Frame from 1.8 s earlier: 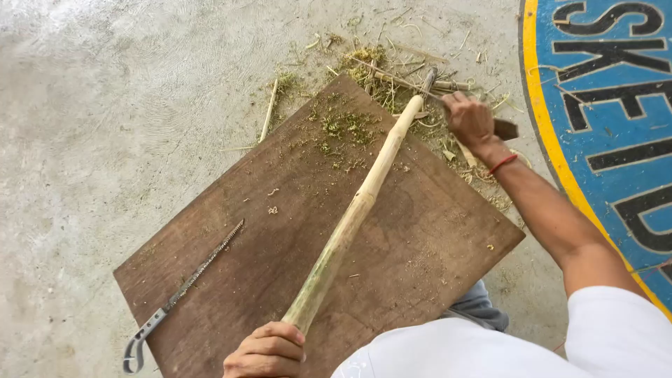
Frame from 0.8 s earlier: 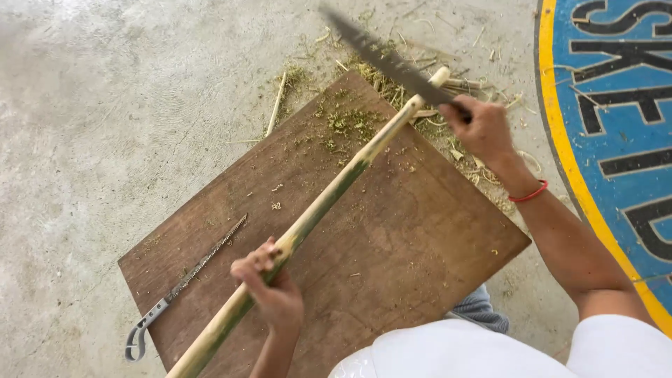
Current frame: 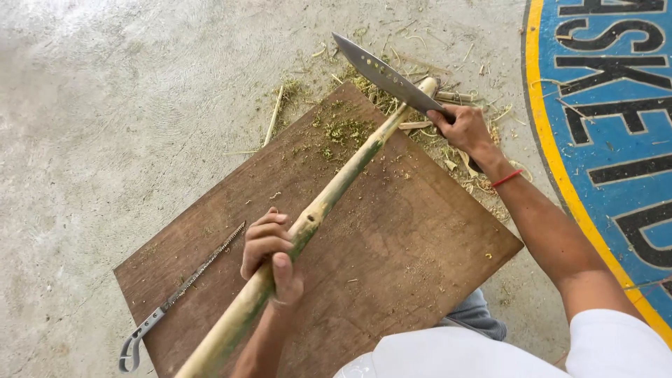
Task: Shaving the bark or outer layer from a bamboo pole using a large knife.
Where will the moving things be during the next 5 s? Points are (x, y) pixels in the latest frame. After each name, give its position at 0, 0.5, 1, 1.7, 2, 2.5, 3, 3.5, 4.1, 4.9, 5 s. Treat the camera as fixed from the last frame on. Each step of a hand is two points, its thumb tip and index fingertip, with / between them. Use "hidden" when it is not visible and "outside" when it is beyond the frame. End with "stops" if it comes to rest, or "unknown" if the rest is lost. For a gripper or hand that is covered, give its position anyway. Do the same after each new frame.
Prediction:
partly shaved bamboo pole: (311, 218) (311, 216) (315, 221) (316, 221) (316, 224) (314, 225) (319, 224) stops
large knife with perforated blade: (410, 94) (379, 114) (381, 116) (416, 99) (396, 117) (406, 97) (398, 96) (430, 84) (408, 87) (385, 119) (393, 107)
left hand: (279, 253)/(285, 245) (268, 243)/(289, 252) (277, 255)/(297, 264) (280, 246)/(299, 260) (285, 252)/(304, 259) (281, 256)/(300, 263) (289, 260)/(308, 267) (285, 255)/(303, 263) (286, 260)/(307, 267) (294, 254)/(312, 264) (291, 253)/(310, 260)
right hand: (429, 115)/(432, 118) (410, 127)/(407, 122) (412, 134)/(412, 125) (435, 120)/(436, 128) (425, 137)/(425, 141) (432, 120)/(437, 126) (426, 120)/(427, 119) (445, 102)/(450, 114) (430, 106)/(434, 104) (414, 138)/(416, 133) (425, 131)/(423, 131)

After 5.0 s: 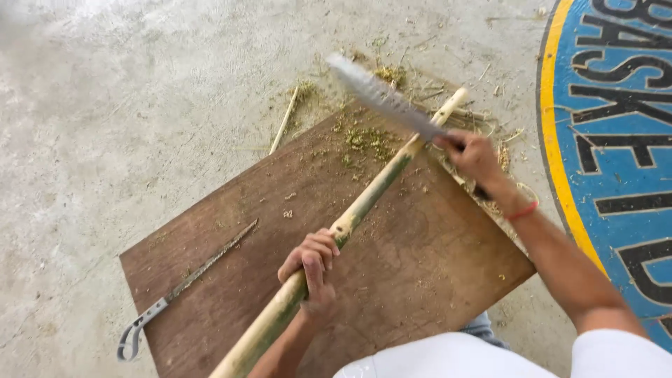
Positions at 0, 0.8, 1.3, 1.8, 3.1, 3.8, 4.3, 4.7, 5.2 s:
large knife with perforated blade: (410, 117) (424, 102) (429, 91) (431, 105) (399, 126) (443, 100) (443, 102) (411, 131) (410, 126)
left hand: (309, 257)/(326, 266) (314, 264)/(327, 272) (309, 261)/(324, 270) (289, 256)/(308, 266) (315, 263)/(327, 272) (315, 268)/(329, 276) (318, 267)/(329, 276) (333, 279)/(339, 283) (327, 271)/(331, 279)
right hand: (440, 143)/(437, 143) (448, 118)/(450, 123) (449, 112)/(452, 123) (454, 125)/(454, 129) (425, 145)/(428, 145) (457, 118)/(464, 129) (459, 120)/(461, 130) (436, 150)/(438, 148) (434, 146)/(436, 150)

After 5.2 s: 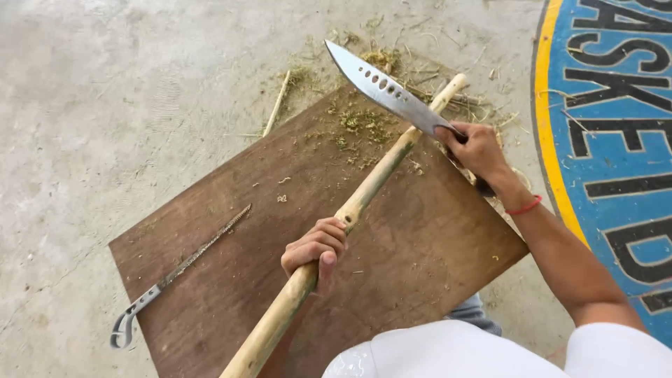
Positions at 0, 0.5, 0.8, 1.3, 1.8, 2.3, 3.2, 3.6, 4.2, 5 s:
partly shaved bamboo pole: (348, 216) (345, 215) (348, 215) (350, 220) (353, 214) (355, 217) (353, 221) (341, 216) (340, 215) (333, 216)
large knife with perforated blade: (414, 110) (406, 114) (441, 88) (455, 87) (419, 121) (429, 108) (421, 120) (434, 99) (473, 86) (462, 104)
left hand: (332, 251)/(335, 259) (328, 251)/(335, 258) (333, 250)/(337, 260) (340, 263)/(341, 267) (348, 254)/(346, 259) (354, 262)/(348, 267) (361, 273)/(351, 273) (316, 254)/(327, 258) (314, 254)/(322, 257) (302, 253)/(313, 259)
right hand: (437, 131)/(439, 135) (433, 135)/(436, 135) (457, 106)/(458, 108) (468, 104)/(471, 117) (444, 140)/(445, 144) (452, 131)/(452, 136) (450, 142)/(452, 137) (459, 124)/(462, 127) (484, 97)/(478, 107) (471, 111)/(466, 127)

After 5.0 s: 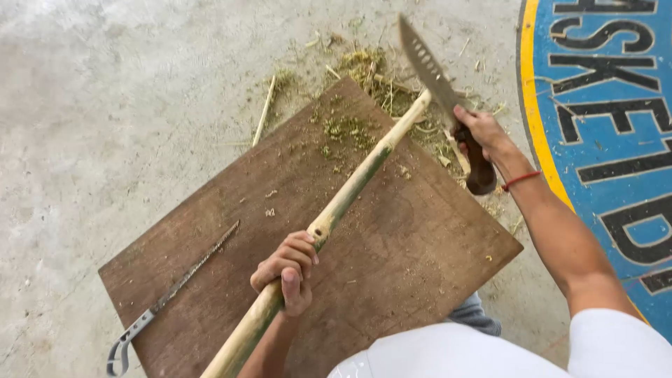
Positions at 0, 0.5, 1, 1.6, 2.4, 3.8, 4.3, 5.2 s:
large knife with perforated blade: (447, 101) (446, 103) (447, 98) (446, 101) (445, 101) (441, 112) (428, 129) (427, 112)
left hand: (289, 271)/(303, 275) (288, 269)/(299, 274) (295, 271)/(308, 275) (306, 278)/(313, 282) (264, 251)/(279, 266) (280, 269)/(296, 274) (292, 268)/(308, 273) (295, 265)/(307, 273)
right hand: (456, 108)/(453, 124) (455, 111)/(450, 123) (456, 106)/(455, 123) (457, 109)/(452, 119) (453, 112)/(449, 127) (450, 119)/(455, 131) (437, 134)/(437, 132) (445, 129)/(447, 123)

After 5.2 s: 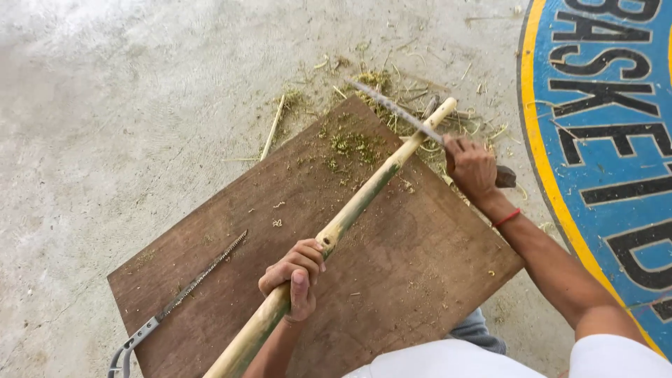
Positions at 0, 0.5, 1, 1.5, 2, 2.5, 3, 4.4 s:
partly shaved bamboo pole: (329, 237) (322, 239) (322, 239) (307, 236) (316, 233) (305, 232) (295, 234) (301, 237)
large knife with perforated blade: (428, 131) (450, 115) (444, 123) (444, 132) (394, 150) (417, 119) (417, 122) (400, 137)
left hand: (299, 273)/(311, 282) (290, 271)/(303, 280) (293, 276)/(305, 284) (264, 255)/(280, 272) (272, 251)/(286, 264) (253, 248)/(273, 259) (231, 243)/(253, 254) (242, 255)/(263, 262)
right hand: (446, 147)/(447, 141) (457, 125)/(455, 135) (453, 129)/(452, 140) (455, 141)/(457, 151) (424, 166)/(426, 164) (441, 140)/(446, 145) (440, 144)/(444, 148) (429, 155)/(433, 154)

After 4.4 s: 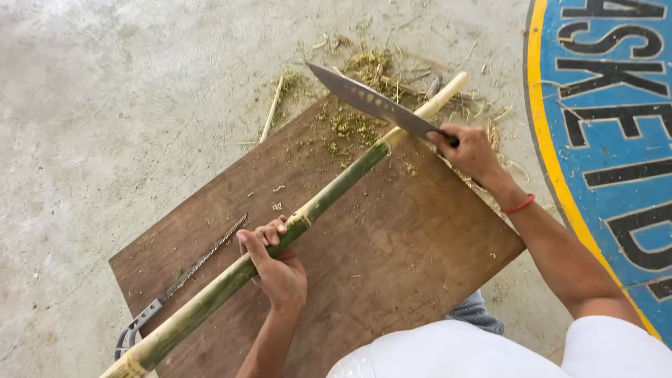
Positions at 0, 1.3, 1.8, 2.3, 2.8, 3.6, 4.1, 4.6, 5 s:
partly shaved bamboo pole: (300, 220) (332, 233) (335, 236) (338, 239) (340, 244) (349, 241) (350, 249) (337, 237) (327, 225)
large knife with perforated blade: (401, 118) (433, 94) (421, 100) (427, 104) (440, 94) (408, 127) (417, 119) (441, 89) (411, 109)
left hand: (241, 238)/(262, 245) (310, 275)/(318, 281) (324, 285)/(326, 285) (346, 295)/(334, 293) (350, 301)/(338, 298) (365, 305)/(347, 304) (369, 308)/(341, 310) (346, 301)/(335, 292) (316, 258)/(319, 255)
right hand: (431, 136)/(435, 135) (454, 110)/(452, 105) (446, 117)/(446, 121) (449, 118)/(457, 128) (456, 108)/(457, 113) (434, 139)/(437, 148) (436, 126)/(443, 141) (462, 102)/(461, 109) (440, 128)/(441, 134)

